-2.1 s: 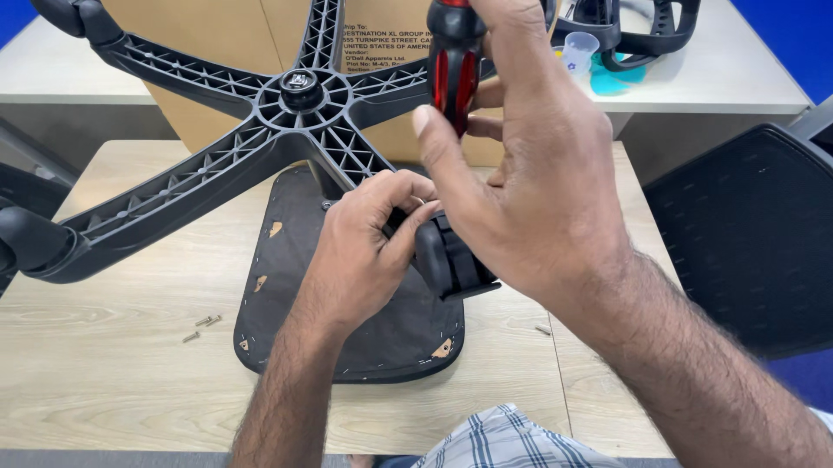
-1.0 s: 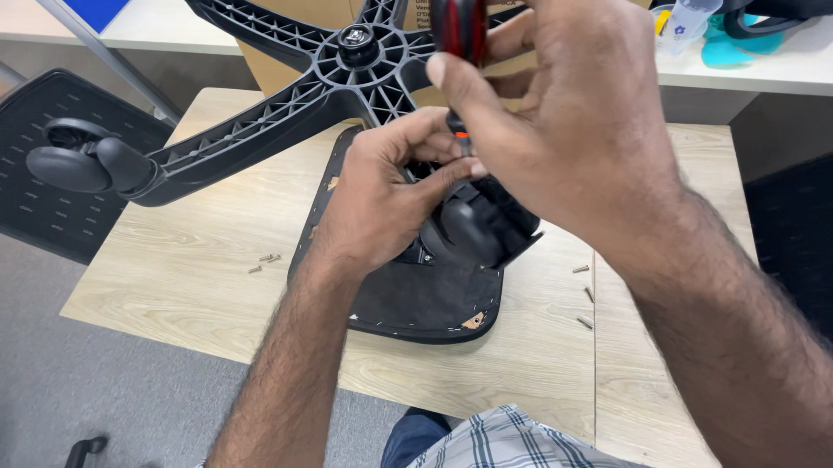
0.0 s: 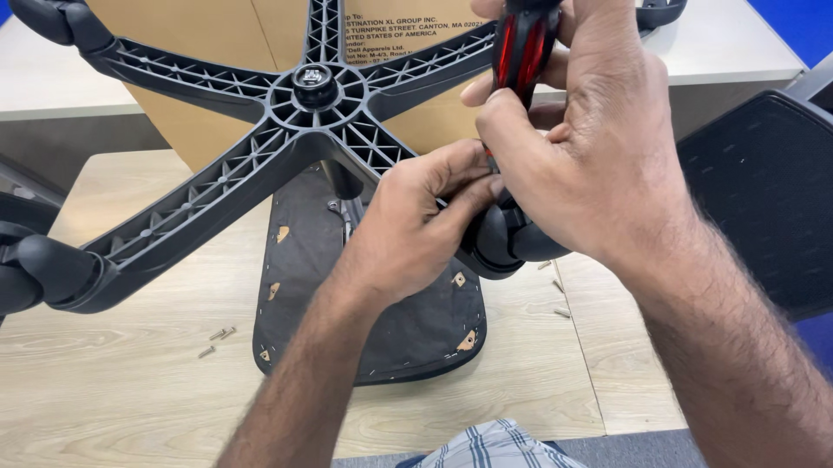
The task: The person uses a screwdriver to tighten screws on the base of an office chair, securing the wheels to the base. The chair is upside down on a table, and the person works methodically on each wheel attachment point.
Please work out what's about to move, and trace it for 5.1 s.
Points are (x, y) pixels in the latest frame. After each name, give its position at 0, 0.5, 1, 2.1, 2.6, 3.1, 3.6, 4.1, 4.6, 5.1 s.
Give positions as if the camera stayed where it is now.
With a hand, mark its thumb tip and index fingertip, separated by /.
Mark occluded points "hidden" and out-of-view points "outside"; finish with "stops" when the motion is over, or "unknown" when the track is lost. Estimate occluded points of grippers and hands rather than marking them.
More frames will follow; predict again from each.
red and black screwdriver: (522, 62) (522, 57) (536, 52) (534, 55) (531, 49) (532, 42) (535, 45) (524, 46) (534, 35) (524, 45)
left hand: (498, 186)/(513, 160) (503, 174)/(498, 166) (505, 162)/(497, 146) (505, 156)/(519, 140) (513, 155)/(517, 137) (412, 96)/(417, 53) (498, 166)/(520, 108) (505, 174)/(496, 160) (497, 160)/(510, 162) (500, 160)/(521, 146)
right hand: (512, 84)/(533, 1) (488, 79)/outside (495, 68)/outside (506, 68)/(528, 19) (503, 63)/(527, 23) (496, 57)/(541, 3) (502, 57)/outside (508, 67)/(541, 22) (523, 52)/(525, 39) (502, 52)/(510, 53)

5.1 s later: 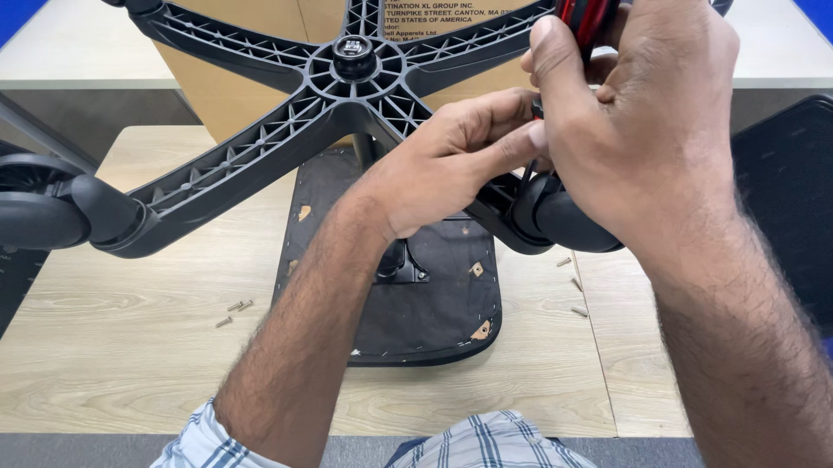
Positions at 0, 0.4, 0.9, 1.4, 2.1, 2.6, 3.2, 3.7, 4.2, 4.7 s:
red and black screwdriver: (584, 23) (579, 34) (580, 41) (577, 51) (584, 45) (567, 46) (592, 47) (587, 44) (597, 42) (588, 35)
left hand: (545, 141)/(565, 131) (548, 135)/(541, 138) (545, 138)/(552, 137) (529, 136)/(554, 121) (553, 142)/(550, 120) (549, 143)/(553, 131) (550, 140)/(559, 125) (550, 141)/(566, 126) (555, 137)/(573, 119) (555, 149)/(549, 137)
right hand: (562, 30)/(569, 31) (551, 45)/(569, 32) (552, 52)/(566, 47) (560, 54)/(571, 61) (547, 46)/(557, 60) (540, 64)/(552, 57) (566, 54)/(574, 57) (564, 60)/(568, 58) (559, 38)/(567, 49) (578, 57)/(585, 33)

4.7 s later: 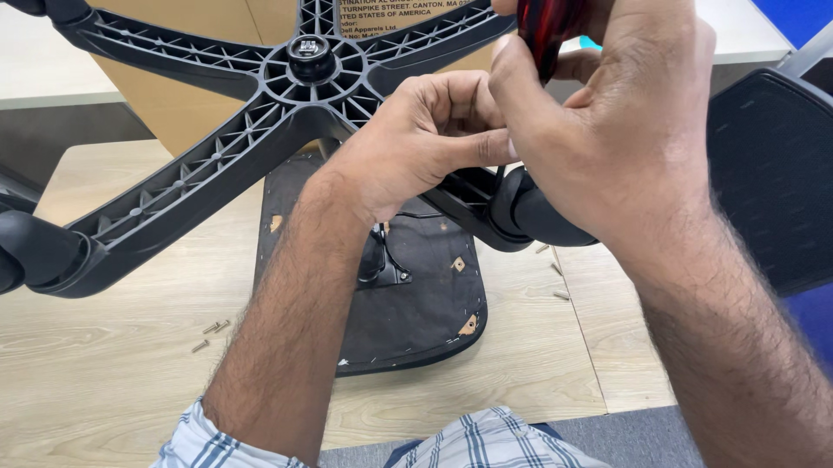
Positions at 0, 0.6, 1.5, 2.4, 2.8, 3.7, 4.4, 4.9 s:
red and black screwdriver: (545, 29) (527, 39) (544, 29) (540, 34) (526, 41) (511, 32) (526, 40) (526, 39)
left hand: (523, 145)/(516, 134) (520, 143)/(514, 123) (523, 142)/(528, 129) (514, 139)/(531, 118) (512, 144)/(512, 115) (515, 141)/(508, 127) (513, 133)/(521, 122) (490, 181)/(494, 152)
right hand: (537, 51)/(542, 26) (499, 59)/(541, 23) (529, 41)/(527, 34) (517, 40)/(513, 51) (505, 62)/(522, 35) (499, 52)/(504, 64) (498, 53)/(508, 40) (495, 67)/(531, 40)

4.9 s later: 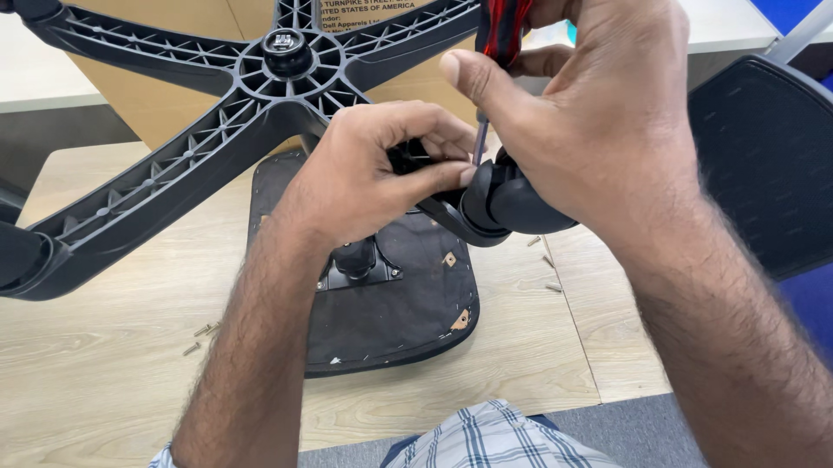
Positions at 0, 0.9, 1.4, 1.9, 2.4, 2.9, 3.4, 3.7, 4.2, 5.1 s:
red and black screwdriver: (504, 26) (504, 40) (511, 35) (519, 79) (539, 48) (500, 42) (501, 29) (492, 21) (497, 29) (477, 33)
left hand: (474, 175)/(478, 144) (472, 176)/(477, 162) (471, 170)/(476, 162) (443, 160)/(467, 153) (435, 162)/(459, 164) (450, 153)/(475, 128) (488, 153)/(470, 143) (484, 150)/(485, 128) (490, 146)/(472, 136) (485, 152)/(457, 142)
right hand: (473, 56)/(508, 27) (489, 58)/(512, 20) (493, 61)/(506, 29) (547, 52)/(545, 58) (562, 46)/(563, 43) (496, 34)/(496, 36) (464, 38)/(490, 37) (472, 34)/(482, 37) (463, 40)/(482, 48) (449, 49)/(477, 25)

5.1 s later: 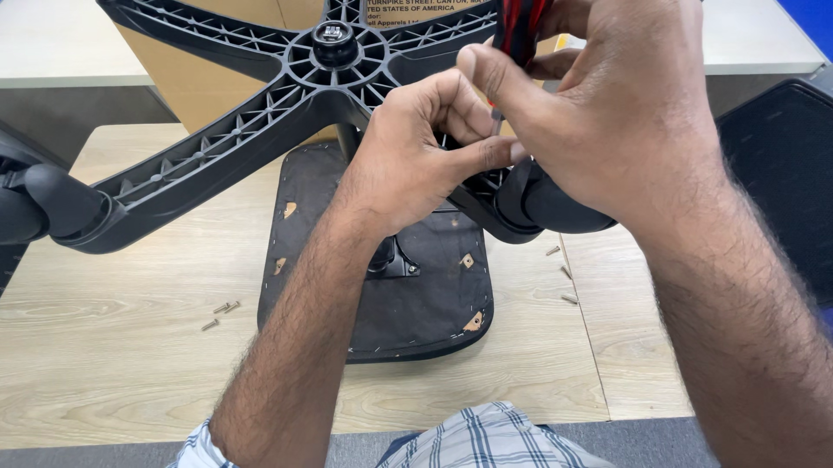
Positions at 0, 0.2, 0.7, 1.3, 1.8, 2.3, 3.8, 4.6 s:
red and black screwdriver: (519, 31) (533, 27) (517, 32) (529, 36) (535, 24) (521, 8) outside outside
left hand: (515, 149)/(487, 138) (512, 141)/(514, 128) (516, 148)/(488, 138) (514, 148)/(505, 129) (510, 142)/(517, 123) (513, 152)/(496, 142) (516, 180)/(512, 155) (519, 160)/(500, 154)
right hand: (491, 45)/(519, 23) (505, 38)/outside (499, 52)/(527, 19) (496, 57)/(536, 14) (507, 42)/(523, 12) (468, 68)/outside (491, 25)/outside (511, 16)/outside

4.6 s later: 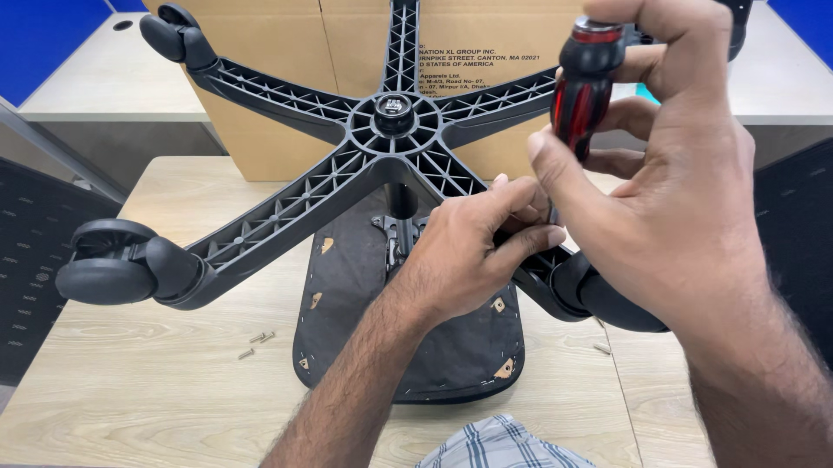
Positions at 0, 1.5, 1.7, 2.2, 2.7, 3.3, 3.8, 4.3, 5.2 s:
red and black screwdriver: (581, 107) (606, 84) (597, 103) (583, 111) (575, 121) (572, 124) (560, 116) (587, 118) (589, 117)
left hand: (557, 235)/(539, 227) (546, 222)/(544, 207) (549, 238)/(544, 222) (549, 239)/(548, 217) (548, 225)/(563, 200) (552, 230)/(547, 202) (564, 212)/(538, 169) (539, 242)/(557, 221) (540, 260)/(533, 240)
right hand: (559, 133)/(614, 25) (570, 127)/(660, 8) (559, 134)/(620, 7) (560, 147)/(592, 16) (549, 152)/(585, 23) (534, 162)/(581, 29) (508, 158)/(570, 25) (545, 149)/(604, 21) (550, 157)/(602, 21)

